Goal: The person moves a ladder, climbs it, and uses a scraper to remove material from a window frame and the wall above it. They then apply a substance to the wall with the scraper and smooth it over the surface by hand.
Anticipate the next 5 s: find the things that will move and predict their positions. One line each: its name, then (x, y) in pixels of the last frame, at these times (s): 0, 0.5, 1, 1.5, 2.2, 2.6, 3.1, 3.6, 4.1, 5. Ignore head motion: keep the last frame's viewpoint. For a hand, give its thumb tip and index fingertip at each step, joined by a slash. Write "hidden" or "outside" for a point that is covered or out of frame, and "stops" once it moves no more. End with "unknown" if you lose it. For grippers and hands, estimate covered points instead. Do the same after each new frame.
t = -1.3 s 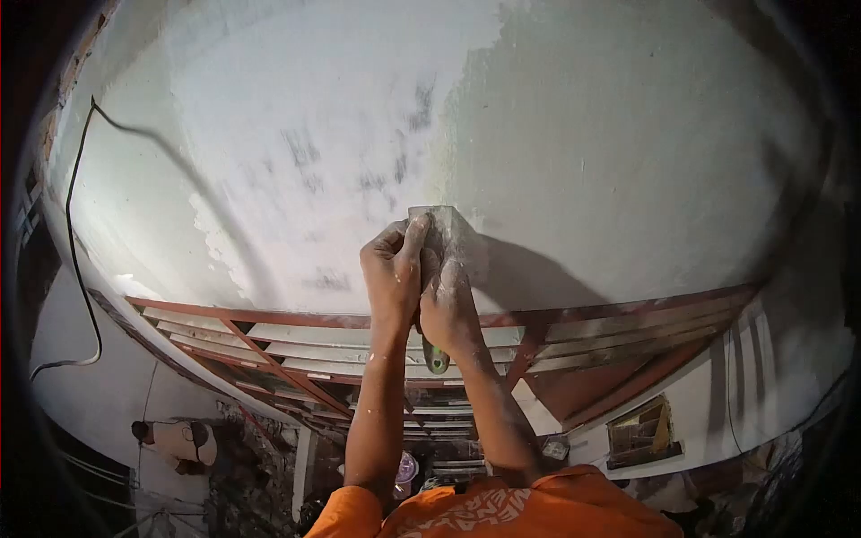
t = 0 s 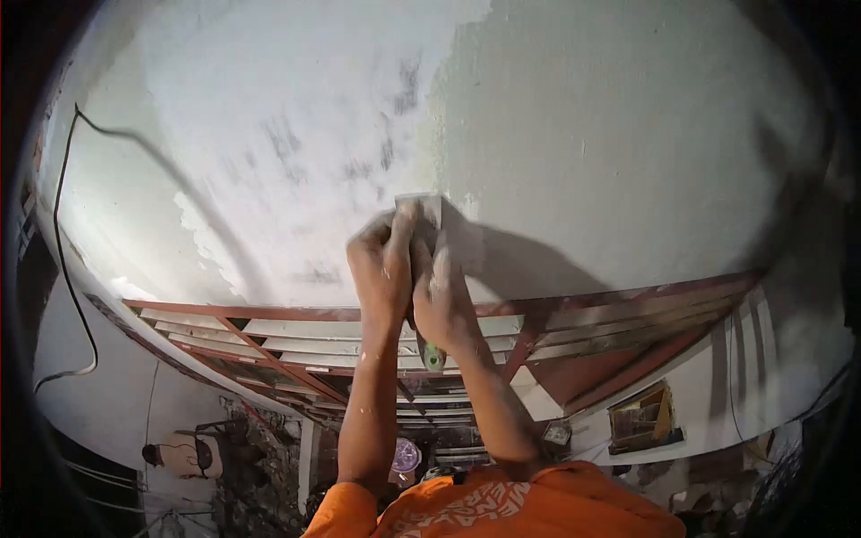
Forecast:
metal scraper with green and grey handle: (425, 278) (430, 279) (424, 251) (419, 246) (421, 283) (412, 273) (416, 283) (421, 269) (423, 250) (411, 257)
left hand: (406, 204)/(416, 224) (411, 203)/(416, 230) (402, 172)/(412, 202) (397, 172)/(404, 210) (397, 200)/(409, 229) (391, 199)/(403, 224) (396, 204)/(402, 231) (401, 191)/(412, 213) (401, 171)/(411, 199) (388, 180)/(399, 210)
right hand: (418, 269)/(429, 232) (419, 260)/(428, 234) (415, 235)/(428, 200) (413, 226)/(423, 207) (408, 263)/(424, 227) (403, 265)/(418, 227) (409, 267)/(421, 230) (413, 253)/(428, 217) (416, 239)/(429, 212) (403, 243)/(419, 209)

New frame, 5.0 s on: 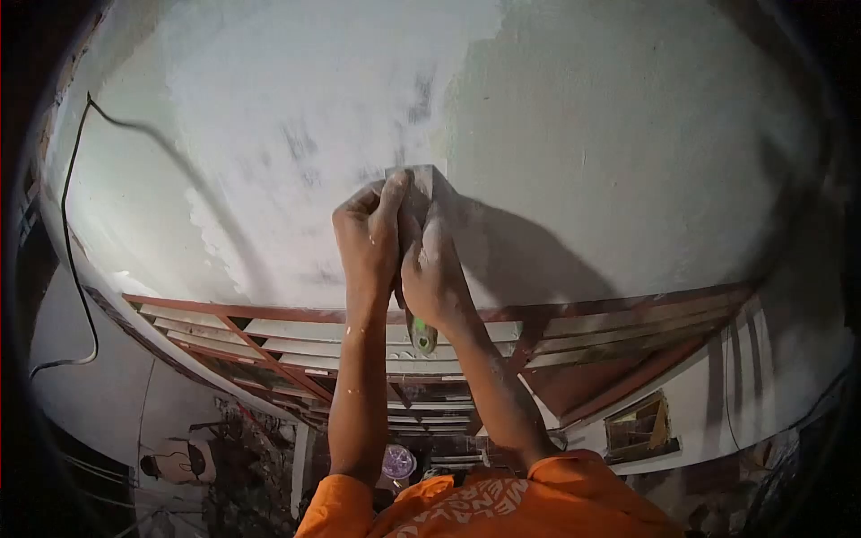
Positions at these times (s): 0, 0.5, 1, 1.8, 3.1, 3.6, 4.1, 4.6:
metal scraper with green and grey handle: (417, 257) (476, 421) hidden hidden hidden (554, 451) (486, 358) (442, 274)
left hand: (399, 183)/(408, 212) (444, 384)/(442, 388) (399, 401)/(395, 392) (487, 364)/(495, 324) (465, 360)/(492, 331) (381, 158)/(372, 102) outside (262, 164)/(224, 129)
right hand: (411, 244)/(426, 212) (470, 397)/(470, 381) (520, 438)/(521, 425) (538, 463)/(538, 452) (550, 443)/(547, 434) (544, 434)/(540, 426) (475, 364)/(477, 328) (429, 251)/(428, 252)

